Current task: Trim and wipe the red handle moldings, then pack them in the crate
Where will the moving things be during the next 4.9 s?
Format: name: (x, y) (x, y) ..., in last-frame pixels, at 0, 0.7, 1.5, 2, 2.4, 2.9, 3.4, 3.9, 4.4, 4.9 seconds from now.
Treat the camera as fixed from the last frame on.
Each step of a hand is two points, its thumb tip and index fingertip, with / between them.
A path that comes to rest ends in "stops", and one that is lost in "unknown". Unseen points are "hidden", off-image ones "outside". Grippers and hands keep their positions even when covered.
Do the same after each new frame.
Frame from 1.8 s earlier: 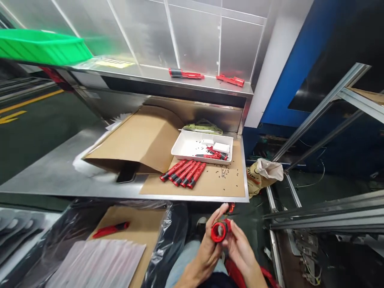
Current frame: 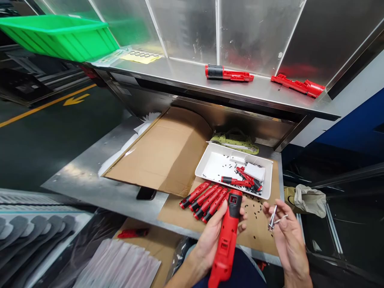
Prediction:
red handle molding with black grip: (227, 238) (248, 214) (234, 203) (236, 205) (238, 206) (239, 207) (240, 208) (240, 209) (241, 211) (241, 213)
metal nail clipper: (275, 218) (274, 187) (252, 234) (243, 234) (242, 232) (247, 235) (242, 235) (242, 235) (241, 236) (260, 242)
left hand: (228, 200)/(240, 201) (227, 205)/(251, 211) (229, 200)/(243, 209) (233, 201)/(247, 200) (237, 201)/(248, 198) (235, 203)/(249, 203) (236, 203)/(249, 201) (237, 203)/(248, 203) (237, 204)/(250, 202) (237, 203)/(255, 209)
right hand: (279, 219)/(273, 202) (285, 179)/(274, 174) (259, 249)/(269, 241) (248, 244)/(255, 243) (248, 242)/(256, 243) (252, 246)/(260, 249) (248, 247)/(257, 250) (247, 246)/(256, 252) (249, 244)/(256, 251) (261, 256)/(275, 262)

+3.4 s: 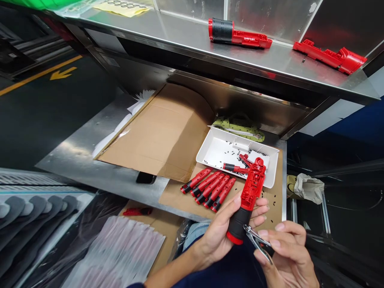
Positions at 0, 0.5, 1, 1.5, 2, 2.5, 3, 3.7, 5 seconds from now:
red handle molding with black grip: (248, 201) (248, 202) (249, 204) (248, 206) (250, 206) (251, 207) (250, 206) (249, 207) (253, 207)
metal nail clipper: (257, 241) (258, 242) (257, 240) (277, 246) (258, 241) (261, 243) (260, 241) (271, 245) (272, 246)
left hand: (244, 195)/(257, 193) (244, 196)/(257, 196) (245, 197)/(259, 195) (244, 195)/(264, 203) (246, 197)/(265, 205) (247, 198)/(264, 202) (245, 196)/(267, 207) (244, 195)/(267, 205) (247, 197)/(268, 204)
right hand: (258, 246)/(268, 249) (257, 245)/(267, 251) (259, 242)/(266, 249) (271, 253)/(288, 263) (257, 244)/(268, 250) (265, 245)/(275, 257) (261, 243)/(270, 251) (267, 246)/(282, 257) (271, 250)/(287, 263)

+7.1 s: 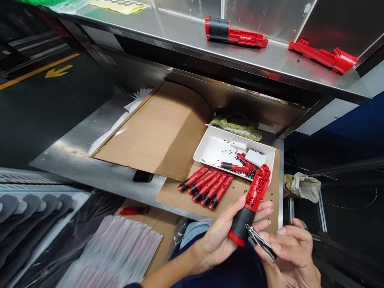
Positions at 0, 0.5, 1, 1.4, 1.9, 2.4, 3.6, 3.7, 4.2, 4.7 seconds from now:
red handle molding with black grip: (251, 205) (250, 206) (251, 206) (252, 206) (251, 206) (252, 207) (251, 207) (250, 207) (245, 209) (246, 183)
metal nail clipper: (260, 242) (261, 242) (261, 243) (261, 242) (262, 243) (275, 243) (321, 239) (304, 213) (262, 196) hidden
left hand: (247, 197)/(266, 200) (246, 197)/(265, 200) (247, 198)/(264, 198) (247, 199)/(265, 199) (248, 199)/(262, 199) (248, 197)/(265, 201) (245, 194)/(267, 204) (244, 194)/(266, 204) (243, 222)/(258, 201) (219, 186)/(241, 181)
right hand: (262, 242)/(272, 257) (258, 244)/(271, 253) (258, 244)/(271, 252) (258, 244)/(271, 253) (256, 242)/(269, 253) (272, 243)/(284, 257) (309, 239)/(327, 243) (299, 218)/(309, 214) (262, 195)/(262, 184) (267, 185)/(259, 183)

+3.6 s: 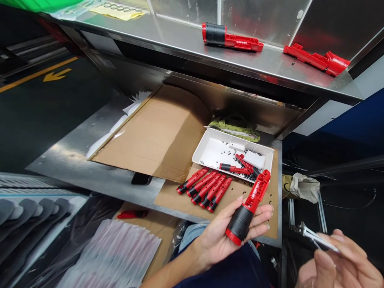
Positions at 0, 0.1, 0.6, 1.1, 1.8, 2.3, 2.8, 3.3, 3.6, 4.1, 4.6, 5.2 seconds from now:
red handle molding with black grip: (249, 207) (248, 208) (242, 209) (244, 184) (221, 212) (225, 219) (228, 224) (230, 222) (231, 218) (222, 213) (222, 214) (228, 217)
metal nail clipper: (316, 238) (301, 213) (260, 197) hidden hidden hidden hidden hidden hidden (261, 200) stops
left hand: (243, 195)/(264, 205) (242, 195)/(264, 204) (240, 222)/(255, 202) (217, 187)/(239, 182) (236, 198)/(246, 188) (241, 205)/(252, 195) (245, 209)/(253, 199) (246, 208)/(255, 199) (247, 206)/(254, 194) (229, 198)/(245, 193) (229, 201)/(248, 195) (236, 208)/(252, 197)
right hand: (306, 239)/(323, 241) (296, 218)/(307, 214) (260, 196)/(260, 185) (265, 185)/(257, 183) (253, 206)/(250, 200) (249, 209)/(249, 210) (252, 212)/(252, 214) (255, 211)/(254, 211) (257, 205)/(254, 206) (278, 191)/(278, 196) (254, 207)/(249, 202) (250, 212)/(248, 217)

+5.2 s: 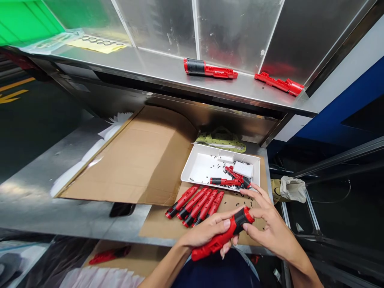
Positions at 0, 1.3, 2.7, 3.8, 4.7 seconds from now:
red handle molding with black grip: (223, 234) (225, 238) (229, 239) (226, 239) (216, 247)
left hand: (230, 223)/(245, 208) (229, 220)/(249, 224) (240, 228)/(252, 212) (236, 219)/(251, 218) (232, 222)/(231, 241)
right hand: (244, 225)/(243, 230) (240, 230)/(245, 232) (254, 231)/(253, 236) (277, 218)/(276, 224) (254, 231)/(248, 211)

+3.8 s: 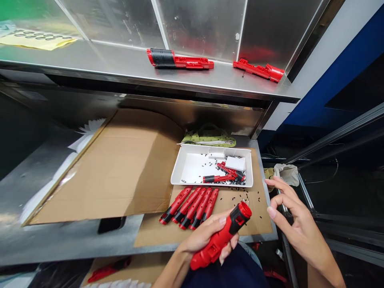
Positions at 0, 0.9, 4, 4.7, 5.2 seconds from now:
red handle molding with black grip: (221, 237) (214, 245) (215, 212) (215, 212) hidden
red handle molding with black grip: (175, 206) (175, 206) (166, 210) (146, 233) (201, 218)
white sponge pad: (236, 163) (236, 163) (236, 163) (230, 161) (240, 185)
left hand: (227, 217)/(245, 212) (226, 219)/(227, 237) (170, 212)/(173, 206) (156, 234)/(168, 218) (205, 225)/(218, 211)
right hand: (267, 210)/(268, 215) (249, 223)/(242, 205) (269, 199)/(270, 193) (229, 164)/(229, 158) (243, 187)/(234, 176)

